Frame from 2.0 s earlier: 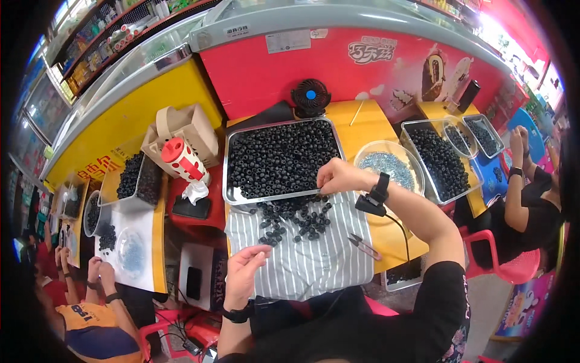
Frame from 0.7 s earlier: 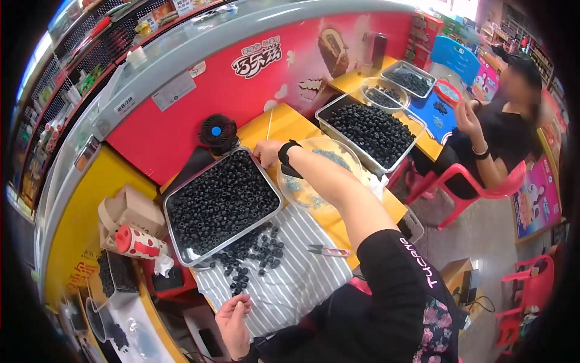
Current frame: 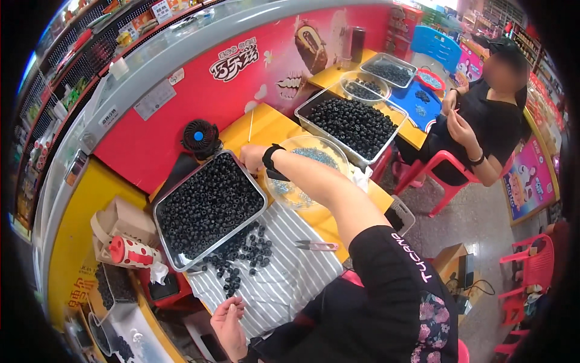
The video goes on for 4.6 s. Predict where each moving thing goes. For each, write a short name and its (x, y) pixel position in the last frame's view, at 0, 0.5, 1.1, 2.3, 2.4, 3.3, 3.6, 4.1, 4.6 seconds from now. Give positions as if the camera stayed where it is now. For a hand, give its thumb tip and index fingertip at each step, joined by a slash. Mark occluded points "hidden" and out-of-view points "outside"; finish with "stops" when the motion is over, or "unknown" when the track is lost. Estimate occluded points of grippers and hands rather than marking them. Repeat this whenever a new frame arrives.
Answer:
left hand: (232, 305)/(234, 299) (235, 303)/(237, 296) (234, 309)/(235, 302) (233, 311)/(233, 303) (232, 311)/(233, 303) (253, 304)/(253, 296) (260, 294)/(261, 287) (257, 298)/(258, 291) (257, 301)/(258, 295)
right hand: (255, 172)/(250, 169) (252, 173)/(248, 171) (254, 174)/(249, 173) (255, 154)/(254, 149) (264, 155)/(263, 152) (266, 235)/(258, 231) (272, 248)/(261, 244) (316, 259)/(308, 256) (305, 276)/(302, 276)

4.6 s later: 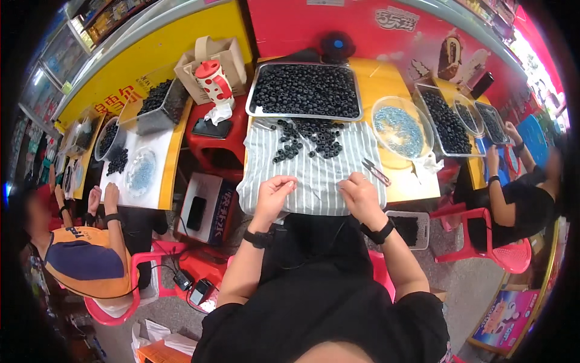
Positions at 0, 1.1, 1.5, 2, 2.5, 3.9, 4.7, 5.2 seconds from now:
small black bead piece on thread: hidden (321, 188) (317, 189) (313, 185) (309, 182) (312, 183) (312, 184) hidden
left hand: (292, 183)/(296, 179) (321, 195)/(319, 187) (317, 194)/(317, 188) (307, 182)/(309, 178) (306, 184)/(310, 177) (307, 184)/(311, 177) (308, 187)/(312, 177) (307, 189)/(314, 173)
right hand: (346, 192)/(345, 189) (333, 191)/(332, 188) (324, 190)/(322, 187) (318, 190)/(310, 178) (312, 138)/(312, 137) (321, 189)/(320, 185) (315, 189)/(315, 183) (310, 193)/(307, 184)

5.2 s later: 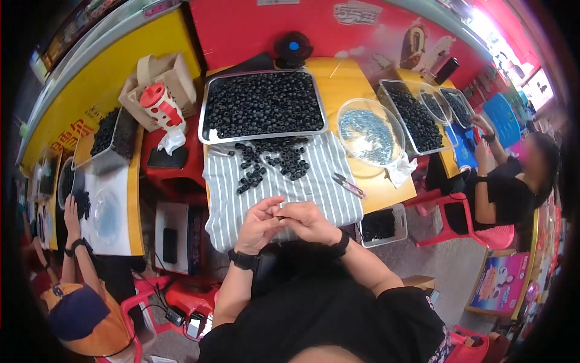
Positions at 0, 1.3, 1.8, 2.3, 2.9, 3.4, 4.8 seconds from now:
small black bead piece on thread: hidden hidden (279, 194) (284, 204) (293, 206) (286, 209) (282, 206)
small black bead: hidden hidden hidden hidden hidden (324, 207) (306, 220)
left hand: (278, 218)/(282, 198) (281, 217)/(281, 214) (276, 201)/(285, 195) (282, 207)/(286, 194) (289, 210)/(290, 205) (284, 214)/(283, 207) (278, 209)/(281, 200)
right hand: (283, 222)/(278, 214) (279, 176)/(275, 173) (283, 198)/(280, 189) (292, 208)/(285, 199) (295, 209)/(294, 208) (311, 205)/(308, 203) (311, 213)/(309, 210)

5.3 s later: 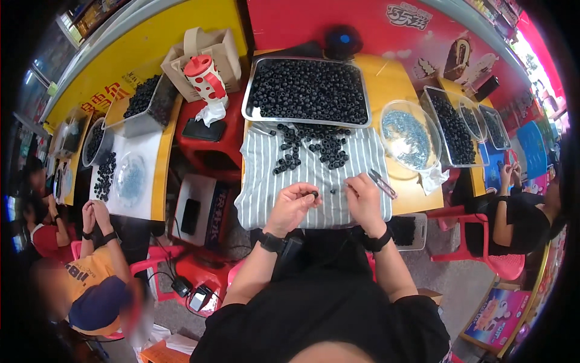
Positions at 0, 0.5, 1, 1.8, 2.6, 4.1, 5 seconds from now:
small black bead: (333, 191) (338, 199) (344, 207) (333, 191) (333, 190) (335, 204) hidden
left hand: (311, 197)/(315, 189) (323, 198)/(327, 193) (321, 192)/(325, 195) (324, 186)/(328, 188) (310, 197)/(315, 189) (313, 201)/(318, 196) (313, 206)/(322, 191)
right hand: (347, 189)/(347, 186) (334, 199)/(331, 195) (333, 199)/(331, 197) (341, 192)/(339, 190) (348, 190)/(349, 188) (321, 207)/(324, 204) (322, 214)/(320, 206)

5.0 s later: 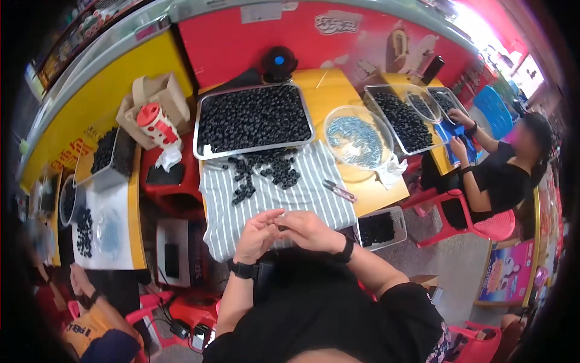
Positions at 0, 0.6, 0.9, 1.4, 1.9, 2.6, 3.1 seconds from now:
small black bead: hidden hidden hidden hidden (286, 195) (291, 207) (296, 216)
left hand: (275, 226)/(282, 211) (269, 230)/(262, 230) (262, 229)/(263, 229) (263, 220)/(269, 218) (263, 216)/(271, 211) (267, 222)/(268, 211) (270, 226)/(270, 218)
right hand: (285, 232)/(281, 225) (369, 154)/(368, 148) (285, 208)/(282, 205) (297, 196)/(294, 190) (289, 199)/(291, 194) (296, 207)/(296, 205) (286, 222)/(284, 219)

